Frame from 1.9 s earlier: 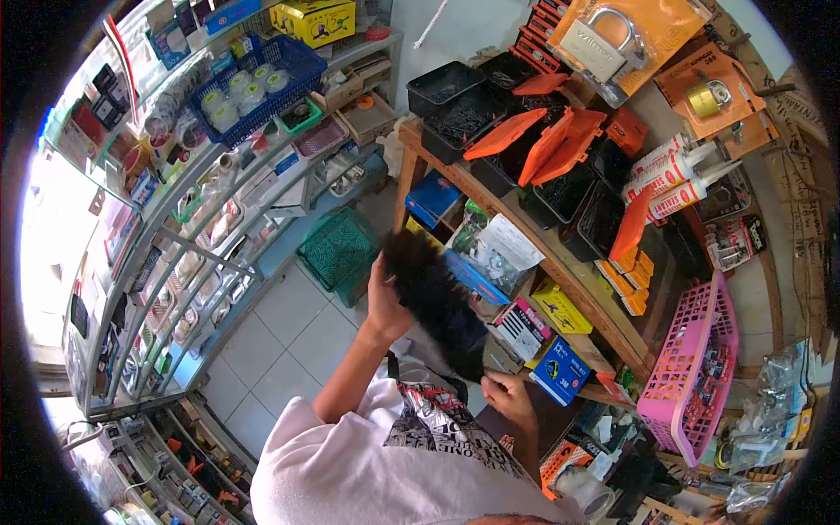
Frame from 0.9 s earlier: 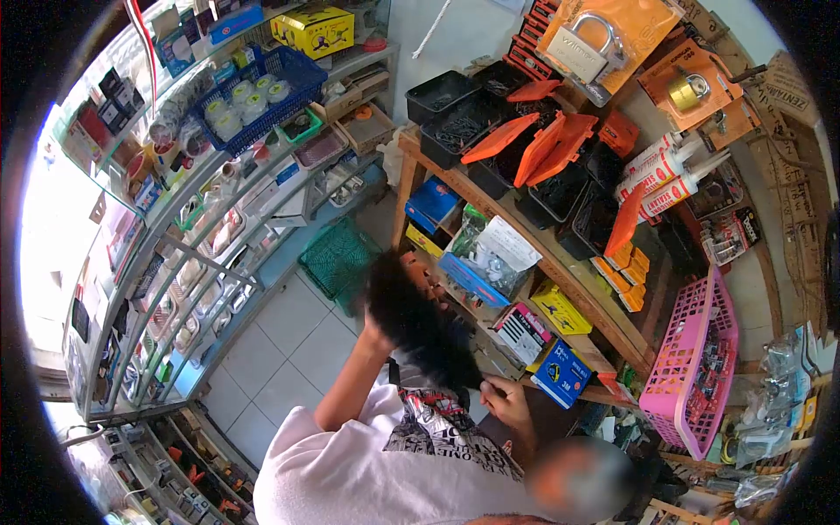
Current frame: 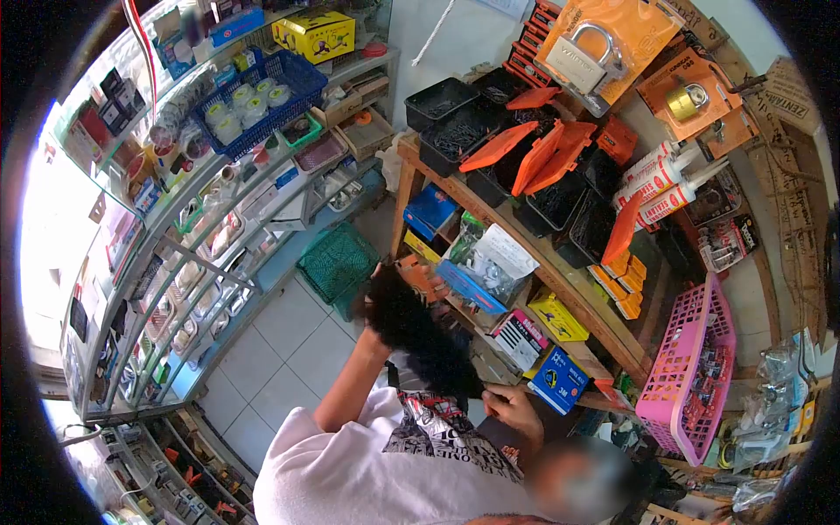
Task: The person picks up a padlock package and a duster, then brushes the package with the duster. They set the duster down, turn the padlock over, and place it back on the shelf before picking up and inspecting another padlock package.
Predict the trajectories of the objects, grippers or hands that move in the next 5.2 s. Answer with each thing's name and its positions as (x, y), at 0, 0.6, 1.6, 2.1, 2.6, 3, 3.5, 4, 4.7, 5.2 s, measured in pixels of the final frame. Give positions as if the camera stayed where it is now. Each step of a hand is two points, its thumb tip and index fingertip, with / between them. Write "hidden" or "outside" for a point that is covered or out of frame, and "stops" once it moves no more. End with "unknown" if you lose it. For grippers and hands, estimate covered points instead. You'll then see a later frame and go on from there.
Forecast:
black feather duster: (423, 336) (446, 319) (441, 334) (421, 344) (422, 339) (427, 342) (442, 326) stops
orange padlock package: (417, 278) hidden hidden (402, 275) (402, 287) (402, 297) (402, 310) stops
left hand: (381, 267)/(421, 259) (388, 266)/(428, 260) (403, 279)/(427, 272) (390, 286)/(413, 276) (382, 285)/(416, 277) (376, 287)/(416, 280) (383, 282)/(427, 276) (381, 279)/(421, 270) (381, 284)/(423, 281) (380, 280)/(423, 269)
right hand: (485, 392)/(489, 407) (492, 393)/(493, 408) (486, 405)/(485, 418) (476, 412)/(473, 420) (472, 411)/(466, 404) (473, 417)/(467, 407) (477, 407)/(472, 404) (476, 399)/(472, 403) (483, 397)/(484, 410) (480, 400)/(479, 408)

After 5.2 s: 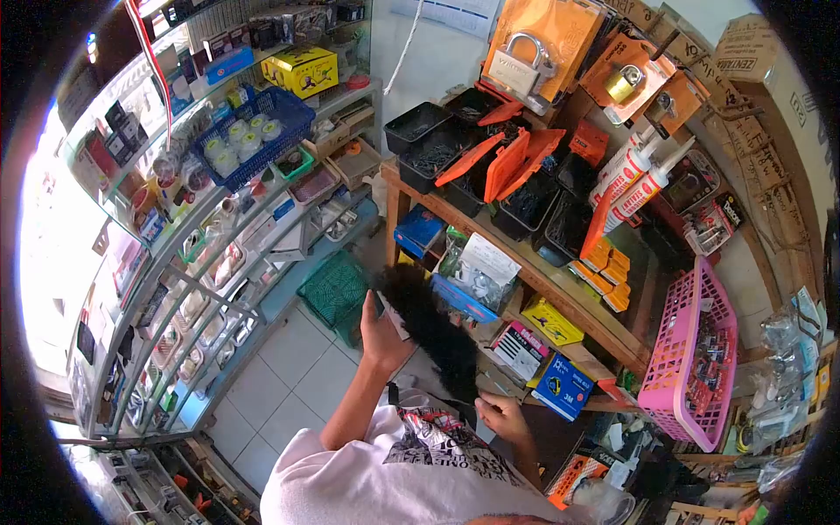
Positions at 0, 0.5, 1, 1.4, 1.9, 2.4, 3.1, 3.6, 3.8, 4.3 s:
black feather duster: (434, 332) (428, 333) (426, 334) (416, 342) (416, 342) (420, 345) (435, 340) (455, 344) (476, 340) (600, 318)
orange padlock package: (392, 316) (388, 322) (389, 321) (395, 314) (401, 306) (408, 297) (410, 292) (420, 294) (421, 299) (424, 310)
left hand: (369, 290)/(408, 278) (372, 293)/(407, 282) (371, 290)/(405, 281) (368, 294)/(401, 285) (366, 293)/(399, 280) (381, 295)/(403, 284) (381, 293)/(409, 284) (391, 289)/(420, 281) (400, 282)/(431, 276) (396, 288)/(432, 289)
right hand: (476, 403)/(477, 412) (479, 401)/(482, 414) (479, 404)/(472, 399) (475, 404)/(471, 402) (478, 403)/(473, 407) (476, 406)/(473, 409) (481, 401)/(482, 414) (481, 408)/(474, 407) (484, 406)/(477, 398) (559, 398)/(552, 405)

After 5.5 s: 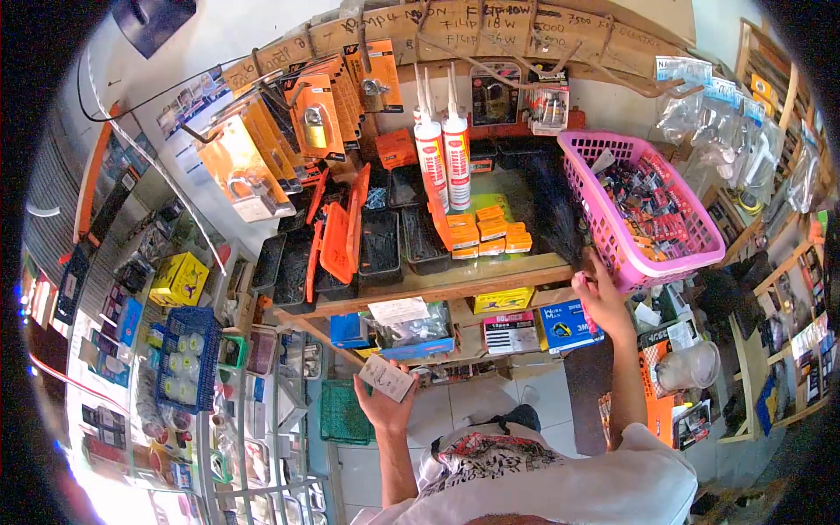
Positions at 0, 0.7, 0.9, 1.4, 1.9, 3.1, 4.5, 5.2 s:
orange padlock package: (387, 378) (417, 306) (400, 228) (408, 157) (366, 88) (377, 107) (370, 85) (370, 85)
orange padlock package: hidden hidden hidden hidden hidden hidden (678, 237) (653, 244)
left hand: (354, 377)/(375, 357) (407, 294)/(432, 282) (386, 215)/(403, 193) (383, 164)/(387, 146) (350, 86)/(345, 82) (356, 111)/(352, 108) (455, 253)/(442, 195) (562, 363)/(564, 344)
right hand: (577, 282)/(590, 253) (452, 330)/(448, 326) (437, 257)/(433, 253) (420, 225)/(392, 232) (372, 116)/(365, 113) (378, 124)/(376, 129) (616, 339)/(594, 298) (647, 239)/(658, 237)

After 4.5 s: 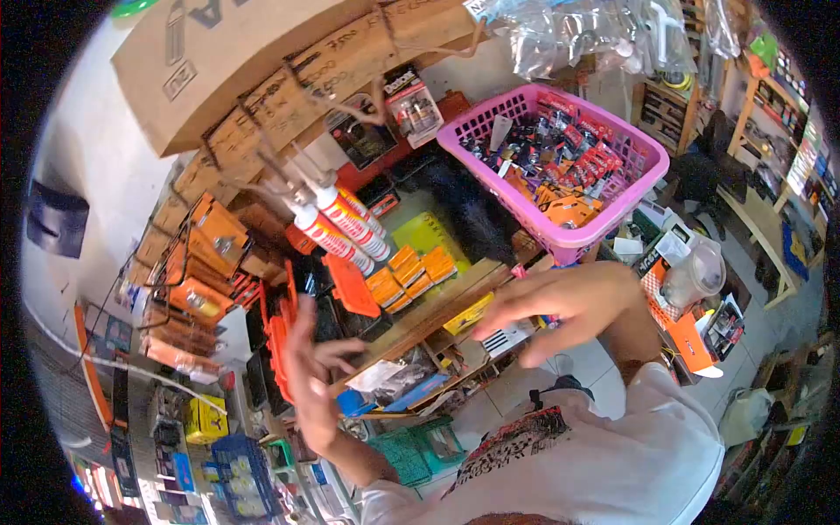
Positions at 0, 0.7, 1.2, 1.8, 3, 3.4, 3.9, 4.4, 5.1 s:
black feather duster: (475, 220) (475, 220) (475, 220) (471, 220) (484, 389) (519, 369) (534, 358) (559, 348) (566, 340)
orange padlock package: (571, 213) (569, 208) (547, 189) (486, 375) (493, 358) (524, 383) (522, 356) (537, 346) (558, 331)
left hand: (313, 382)/(306, 312) (530, 368)/(531, 343) (488, 349)/(512, 332) (452, 360)/(511, 354) (455, 379)/(484, 348) (481, 378)/(502, 349) (478, 351)/(504, 320) (508, 322)/(534, 294) (519, 324)/(543, 301)
right hand: (531, 368)/(487, 338) (567, 200)/(579, 189) (580, 180)/(585, 173) (522, 306)/(523, 273) (572, 423)/(563, 417) (602, 389)/(586, 381) (615, 373)/(603, 367) (637, 352)/(625, 349) (643, 350)/(632, 346)

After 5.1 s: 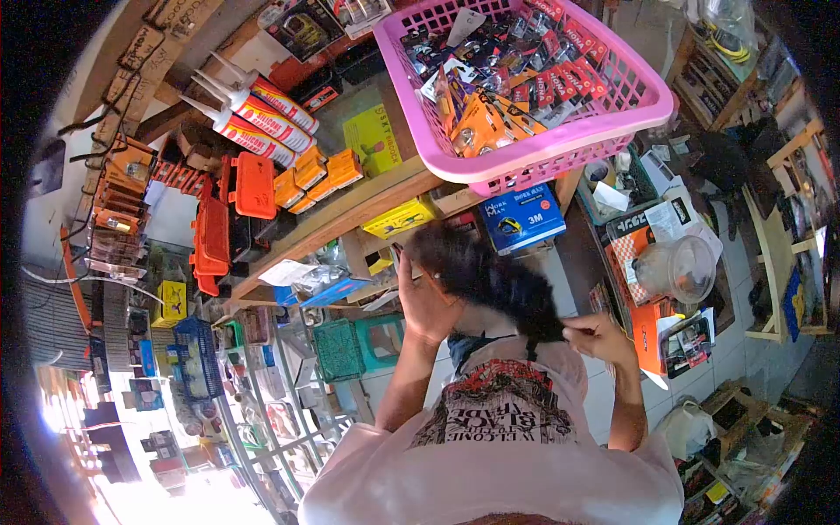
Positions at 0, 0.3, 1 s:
black feather duster: (488, 281) (473, 309) (472, 291)
left hand: (405, 255)/(445, 234) (400, 264)/(447, 242) (394, 269)/(424, 244)
right hand: (566, 333)/(557, 321) (561, 341)/(552, 326) (553, 344)/(544, 331)

